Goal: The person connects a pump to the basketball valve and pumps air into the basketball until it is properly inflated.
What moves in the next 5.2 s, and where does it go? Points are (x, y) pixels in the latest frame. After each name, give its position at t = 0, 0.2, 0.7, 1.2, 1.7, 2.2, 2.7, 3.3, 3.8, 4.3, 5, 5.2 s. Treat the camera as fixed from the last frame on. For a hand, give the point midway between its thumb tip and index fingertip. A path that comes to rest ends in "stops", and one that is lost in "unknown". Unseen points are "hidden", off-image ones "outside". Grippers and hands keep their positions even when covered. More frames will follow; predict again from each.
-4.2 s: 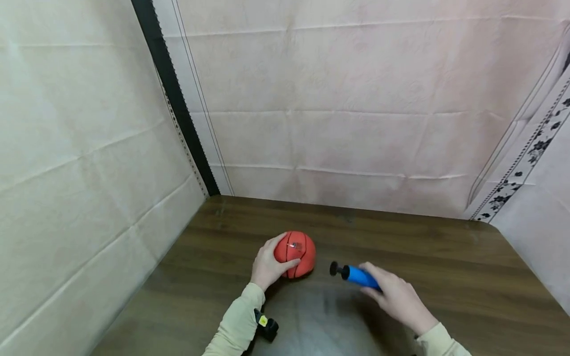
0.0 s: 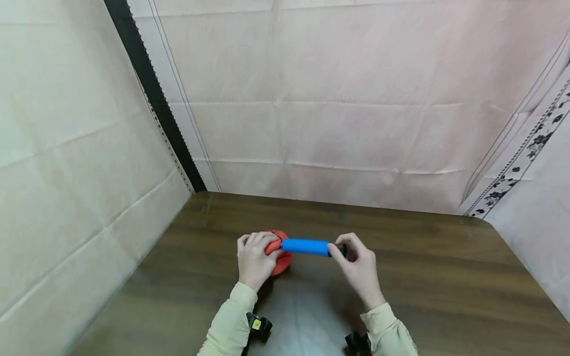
small orange basketball: (274, 253) (267, 251) (254, 258) stops
blue and black hand pump: (309, 247) (299, 252) (293, 257) (298, 251) (305, 252) (308, 254) (298, 247) (304, 253) (298, 249) (303, 255) (301, 254) (296, 250)
left hand: (279, 243) (268, 239) (314, 257) (309, 256) (313, 256) (316, 257) (306, 249) (311, 257) (305, 252) (311, 258) (309, 258) (305, 254)
right hand: (329, 247) (318, 257) (314, 263) (356, 251) (358, 244) (334, 251) (358, 252) (326, 261) (356, 261) (327, 264) (323, 266) (341, 260)

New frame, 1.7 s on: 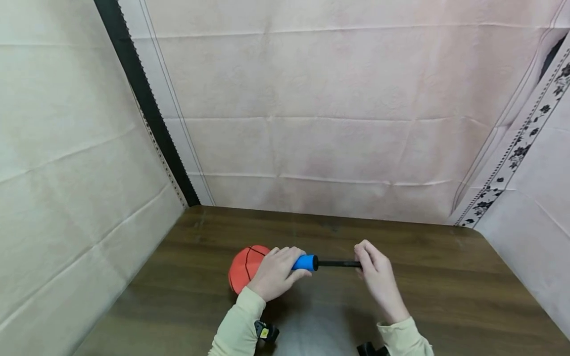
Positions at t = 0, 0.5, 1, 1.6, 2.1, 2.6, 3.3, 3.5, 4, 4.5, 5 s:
right hand: (352, 253) (329, 260) (352, 261) (321, 270) (350, 269) (322, 273) (318, 276) (335, 269) (346, 263) (317, 269) (320, 274)

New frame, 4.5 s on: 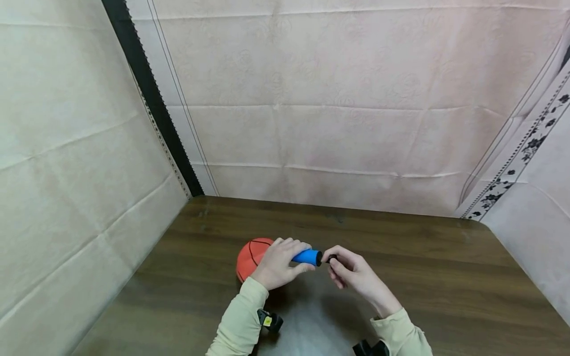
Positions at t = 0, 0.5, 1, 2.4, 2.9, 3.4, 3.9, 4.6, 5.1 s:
right hand: (324, 262) (328, 267) (355, 258) (359, 257) (333, 262) (361, 257) (333, 257) (360, 252) (325, 260)

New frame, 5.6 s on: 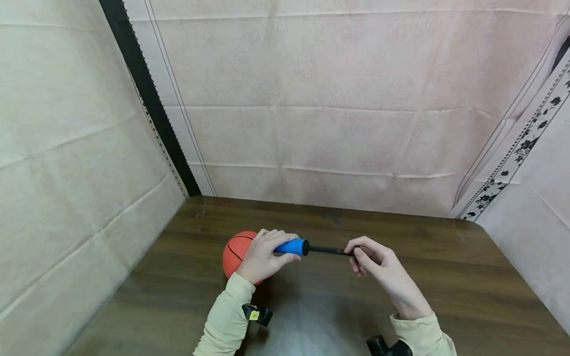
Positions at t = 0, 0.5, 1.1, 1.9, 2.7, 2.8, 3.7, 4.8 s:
blue and black hand pump: (290, 246) (299, 255) (294, 254) (291, 252) (296, 259) (298, 261) (289, 259) (295, 265)
left hand: (299, 250) (307, 257) (304, 255) (300, 253) (304, 262) (306, 264) (298, 264) (303, 270)
right hand: (347, 253) (319, 259) (338, 256) (342, 254) (322, 269) (316, 271) (346, 272) (310, 278)

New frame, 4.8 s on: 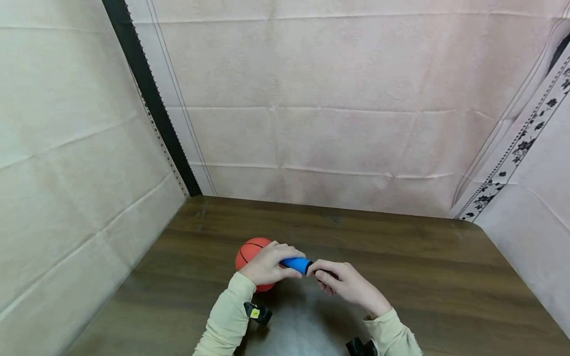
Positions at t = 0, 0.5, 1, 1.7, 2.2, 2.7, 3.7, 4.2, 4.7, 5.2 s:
right hand: (309, 276) (320, 297) (346, 292) (320, 274) (313, 278) (331, 280) (337, 264) (325, 267) (346, 264) (361, 263)

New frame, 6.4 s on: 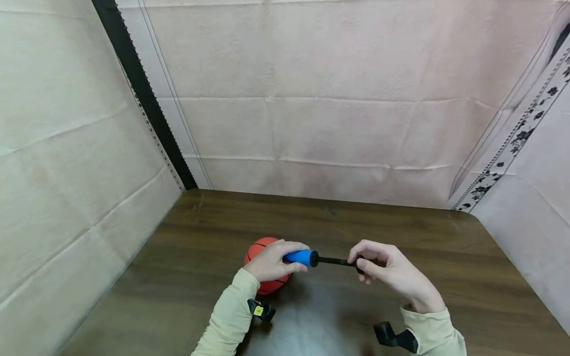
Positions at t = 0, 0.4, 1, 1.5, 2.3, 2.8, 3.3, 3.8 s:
blue and black hand pump: (298, 257) (302, 259) (299, 259) (296, 256) (295, 256) (297, 255) (301, 256) (290, 245)
left hand: (307, 260) (310, 263) (306, 264) (304, 260) (302, 260) (304, 259) (310, 260) (297, 249)
right hand: (351, 263) (324, 264) (326, 269) (357, 264) (360, 264) (353, 262) (323, 262) (353, 257)

